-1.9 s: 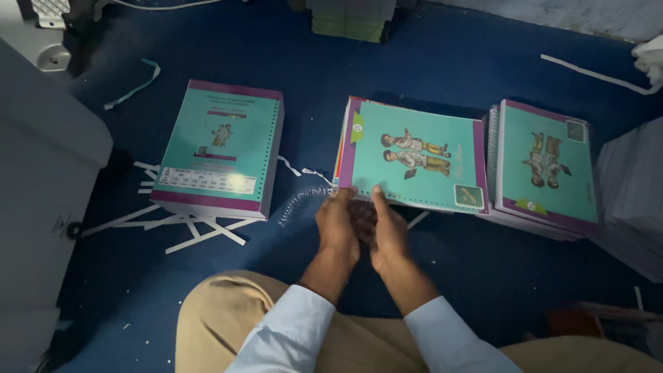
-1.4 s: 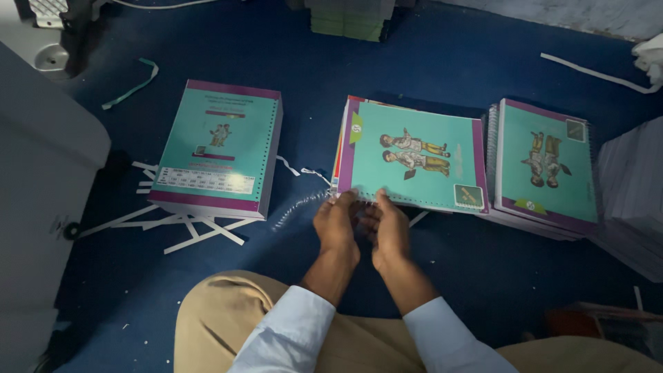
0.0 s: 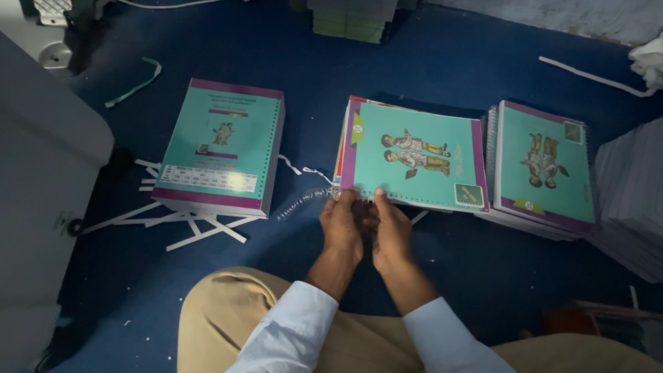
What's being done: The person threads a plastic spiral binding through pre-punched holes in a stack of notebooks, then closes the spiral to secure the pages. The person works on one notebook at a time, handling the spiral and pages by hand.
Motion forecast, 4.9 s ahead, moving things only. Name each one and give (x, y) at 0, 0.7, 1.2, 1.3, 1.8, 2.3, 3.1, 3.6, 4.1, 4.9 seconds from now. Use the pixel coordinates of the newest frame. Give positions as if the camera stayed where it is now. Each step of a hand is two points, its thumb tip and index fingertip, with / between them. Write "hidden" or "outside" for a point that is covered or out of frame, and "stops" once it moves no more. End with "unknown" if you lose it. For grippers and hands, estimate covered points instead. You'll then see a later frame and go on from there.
left hand: (354, 192)/(353, 191) (368, 194)/(369, 198) (348, 195)/(349, 194) (351, 197)/(349, 193) (353, 197)/(356, 198) (352, 189)/(357, 195) (344, 200)/(354, 196) (355, 190)/(356, 208) (361, 193)/(358, 195) (360, 190)/(360, 191)
right hand: (382, 192)/(372, 200) (386, 189)/(373, 205) (378, 193)/(374, 203) (380, 194)/(373, 200) (381, 186)/(374, 207) (379, 200)/(378, 194) (376, 199)/(375, 196) (383, 205)/(377, 204) (388, 211)/(387, 210) (386, 199)/(377, 199)

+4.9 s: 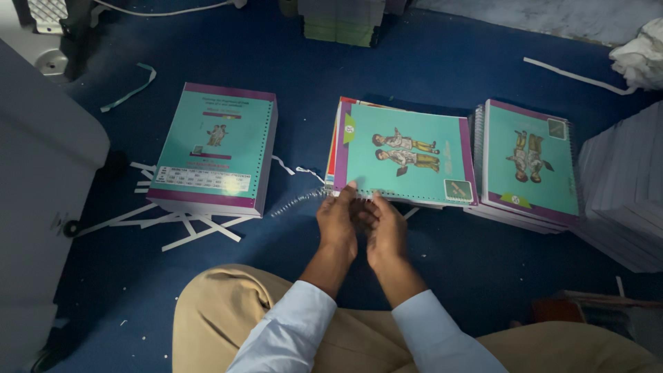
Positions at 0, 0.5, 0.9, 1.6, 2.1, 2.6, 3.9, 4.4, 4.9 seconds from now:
left hand: (352, 186)/(352, 188) (358, 190)/(359, 190) (345, 195)/(355, 194) (353, 190)/(351, 185) (344, 190)/(346, 189) (349, 182)/(350, 197) (365, 191)/(368, 193) stops

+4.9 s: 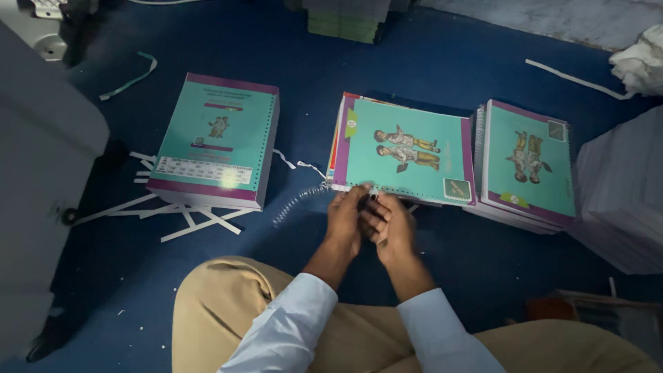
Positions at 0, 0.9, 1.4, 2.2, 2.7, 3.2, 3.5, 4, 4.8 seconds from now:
left hand: (364, 185)/(365, 190) (365, 186)/(369, 192) (367, 188)/(372, 191) (348, 186)/(349, 189) (346, 175)/(352, 183) (350, 182)/(346, 192) (345, 180)/(349, 179) (349, 175)/(347, 190) (347, 182)/(347, 182)

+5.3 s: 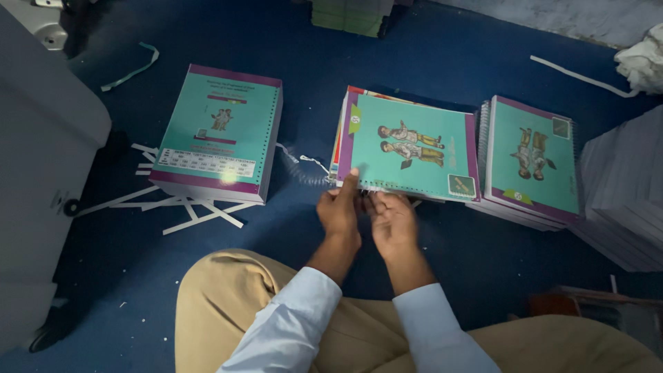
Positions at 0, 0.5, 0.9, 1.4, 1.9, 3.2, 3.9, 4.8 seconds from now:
right hand: (384, 193)/(387, 183) (386, 187)/(382, 185) (381, 179)/(377, 186) (398, 196)/(392, 192) (398, 190)/(394, 190) (386, 188)/(387, 184) (383, 182)/(383, 186) (399, 182)/(389, 193)

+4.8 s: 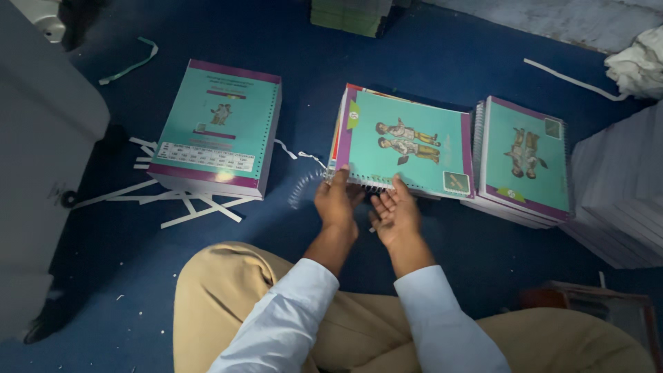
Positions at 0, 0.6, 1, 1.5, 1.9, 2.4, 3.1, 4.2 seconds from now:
left hand: (344, 168)/(345, 173) (346, 173)/(345, 172) (347, 172)/(345, 171) (346, 176)/(347, 175) (355, 168)/(353, 181) (352, 175)/(346, 187) (357, 180)/(357, 183) (340, 173)/(344, 177)
right hand: (398, 178)/(387, 189) (402, 175)/(392, 182) (406, 176)/(386, 182) (395, 176)/(392, 184) (386, 187)/(390, 179) (387, 186)/(379, 184) (408, 192)/(393, 192) (403, 182)/(390, 191)

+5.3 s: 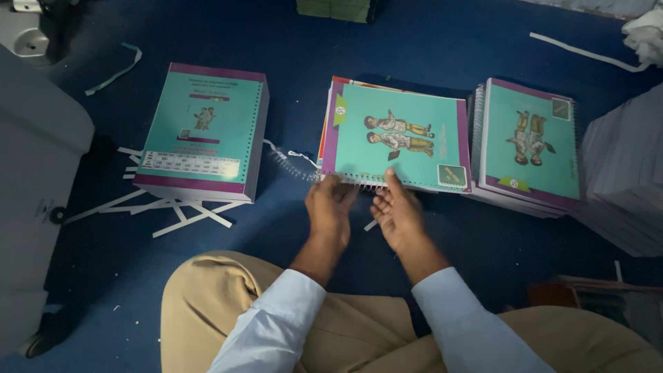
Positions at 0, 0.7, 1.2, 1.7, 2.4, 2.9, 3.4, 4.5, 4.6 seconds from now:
left hand: (336, 171)/(337, 172) (348, 178)/(344, 172) (340, 169)/(345, 173) (333, 173)/(335, 175) (329, 172)/(334, 169) (327, 166)/(335, 169) (332, 168)/(328, 178) (348, 172)/(343, 172) (347, 170)/(338, 179)
right hand: (390, 172)/(384, 182) (389, 175)/(382, 187) (385, 181)/(387, 177) (393, 180)/(381, 181) (398, 183)/(383, 181) (397, 181)/(381, 182) (398, 175)/(382, 177) (391, 177)/(382, 178) (379, 182)/(380, 174)

